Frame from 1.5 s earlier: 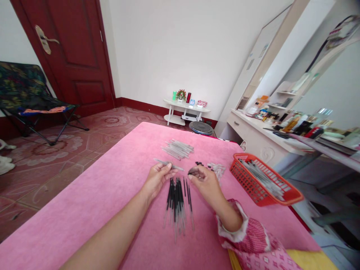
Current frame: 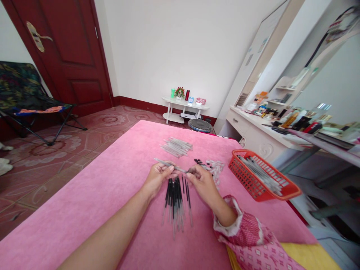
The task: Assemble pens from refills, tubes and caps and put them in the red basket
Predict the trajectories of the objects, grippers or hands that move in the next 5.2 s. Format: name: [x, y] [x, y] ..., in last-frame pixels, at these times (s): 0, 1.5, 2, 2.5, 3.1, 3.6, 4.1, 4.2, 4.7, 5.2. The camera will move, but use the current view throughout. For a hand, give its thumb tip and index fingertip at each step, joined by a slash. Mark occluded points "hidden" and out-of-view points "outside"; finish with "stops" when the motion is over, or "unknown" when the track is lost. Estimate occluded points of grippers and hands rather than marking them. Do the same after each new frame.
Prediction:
clear pen tube: [172, 167] [174, 162] [179, 168] [182, 171] [183, 173] [184, 174] [186, 178] [186, 180] [185, 170] [251, 139]
clear pen cap: hidden hidden [202, 164] [200, 166] [198, 169] [195, 171] [196, 178] [197, 179] [198, 167] hidden
left hand: [175, 168]/[175, 166] [174, 165]/[179, 164] [179, 171]/[181, 171] [179, 172]/[181, 175] [180, 172]/[177, 182] [181, 175]/[181, 181] [182, 180]/[183, 181] [183, 182]/[185, 181] [183, 175]/[184, 176] [176, 168]/[182, 172]
right hand: [188, 172]/[188, 177] [203, 175]/[198, 174] [204, 163]/[201, 160] [202, 165]/[202, 163] [199, 169]/[197, 167] [196, 171]/[195, 172] [195, 175]/[198, 180] [195, 177]/[199, 183] [198, 166]/[196, 169] [261, 138]/[259, 138]

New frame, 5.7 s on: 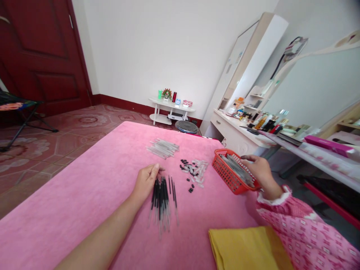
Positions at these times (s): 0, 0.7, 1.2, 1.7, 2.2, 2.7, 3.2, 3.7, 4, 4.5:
clear pen tube: hidden hidden [146, 165] [147, 165] [149, 165] [153, 168] [148, 164] [145, 162] [146, 163] [152, 164]
black pen refill: [175, 200] [175, 200] [175, 200] [177, 198] [174, 197] [177, 199] [170, 170] [151, 162] hidden hidden
left hand: [159, 166]/[165, 169] [151, 161]/[158, 166] [155, 161]/[156, 163] [152, 161]/[154, 163] [152, 160]/[154, 162] [156, 162]/[159, 166] [154, 161]/[153, 164] [147, 160]/[147, 161] [149, 160]/[150, 162] [156, 163]/[156, 165]
right hand: [241, 159]/[241, 158] [165, 159]/[165, 158] [169, 182]/[173, 182] [182, 203]/[186, 208] [178, 199]/[178, 202] [179, 199]/[180, 202] [172, 170]/[175, 176] [188, 175]/[187, 175] [190, 178]/[187, 178] [174, 169]/[174, 167]

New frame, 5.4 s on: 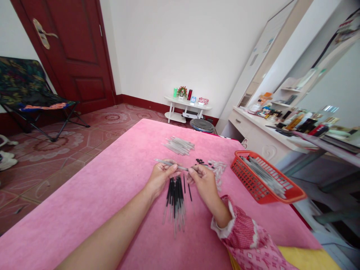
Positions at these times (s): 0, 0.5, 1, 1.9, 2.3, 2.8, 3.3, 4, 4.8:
clear pen tube: [172, 165] [172, 166] [173, 167] [173, 167] [172, 164] [172, 165] [171, 164] [171, 164] [184, 169]
clear pen cap: hidden hidden hidden hidden hidden hidden [198, 164] [192, 169] [200, 164]
left hand: [178, 166]/[176, 165] [177, 166]/[176, 164] [178, 166]/[177, 165] [178, 166]/[177, 165] [177, 165]/[176, 164] [177, 164]/[176, 164] [176, 163]/[175, 163] [175, 162]/[174, 163] [181, 168]/[183, 178]
right hand: [190, 169]/[189, 175] [189, 170]/[189, 176] [189, 170]/[190, 178] [191, 168]/[191, 179] [214, 169]/[210, 165] [213, 170]/[209, 167] [200, 164]/[199, 162] [191, 170]/[193, 167] [202, 164]/[201, 161]

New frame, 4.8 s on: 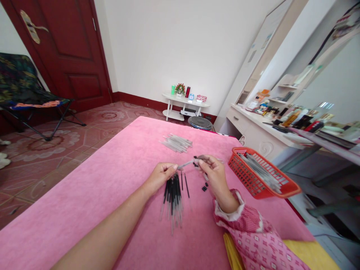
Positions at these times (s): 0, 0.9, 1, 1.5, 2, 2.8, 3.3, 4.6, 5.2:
clear pen tube: [181, 167] [183, 173] [183, 173] [189, 159] [272, 161] hidden hidden hidden hidden
clear pen cap: [197, 160] [195, 171] [195, 171] [207, 158] hidden hidden hidden hidden hidden
left hand: [179, 165]/[181, 175] [183, 176]/[181, 182] [183, 176]/[182, 181] [164, 155]/[176, 164] [168, 156]/[178, 165] [167, 155]/[176, 164] [169, 156]/[176, 164] [170, 158]/[170, 159] [170, 159]/[171, 159]
right hand: [200, 161]/[198, 158] [195, 168]/[197, 177] [195, 167]/[197, 177] [212, 155]/[209, 158] [290, 164]/[287, 162] [184, 155]/[179, 152] unknown

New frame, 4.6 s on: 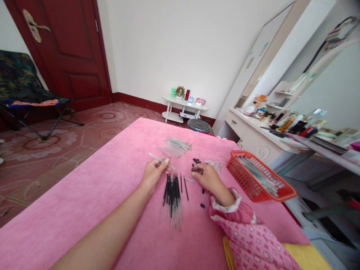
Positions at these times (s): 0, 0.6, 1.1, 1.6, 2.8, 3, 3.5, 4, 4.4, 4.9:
black pen refill: [187, 194] [187, 194] [188, 194] [188, 193] [162, 158] hidden hidden hidden hidden hidden
small black pen tip: hidden hidden hidden hidden [203, 191] [203, 191] [203, 191] [200, 187] [187, 169] [185, 171]
left hand: [170, 160]/[170, 161] [170, 161]/[171, 162] [170, 161]/[170, 162] [166, 158]/[168, 159] [158, 156]/[158, 157] [158, 157]/[159, 157] [162, 157]/[163, 158] [164, 158]/[164, 159] [169, 160]/[169, 162] [173, 163]/[173, 164]
right hand: [195, 173]/[191, 173] [191, 185]/[189, 181] [189, 188]/[192, 190] [189, 191]/[188, 194] [206, 174]/[204, 175] [205, 177]/[201, 174] [198, 175]/[196, 173] [200, 188]/[199, 188] [187, 172]/[188, 171] [184, 174]/[185, 172]

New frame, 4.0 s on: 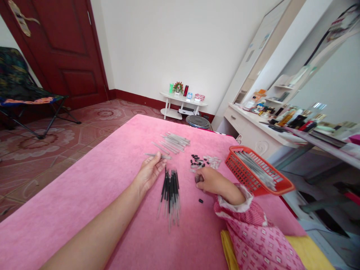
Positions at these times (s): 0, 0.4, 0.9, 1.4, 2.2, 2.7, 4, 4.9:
clear pen tube: [157, 156] [163, 158] [165, 160] stops
small black pen tip: [198, 182] [185, 165] [182, 167] [182, 166] [182, 165] [183, 168] [181, 168] hidden
left hand: [161, 154]/[161, 155] [167, 157]/[167, 158] [171, 159]/[170, 160] [172, 160]/[171, 161] [172, 160]/[171, 159] [172, 161]/[172, 161] [172, 161]/[171, 160] [169, 157]/[174, 160]
right hand: [198, 183]/[197, 184] [184, 168]/[185, 167] [181, 170]/[183, 167] [182, 170]/[182, 169] [182, 166]/[184, 171] [184, 165]/[184, 173] [181, 169]/[182, 176] [194, 174]/[193, 170]

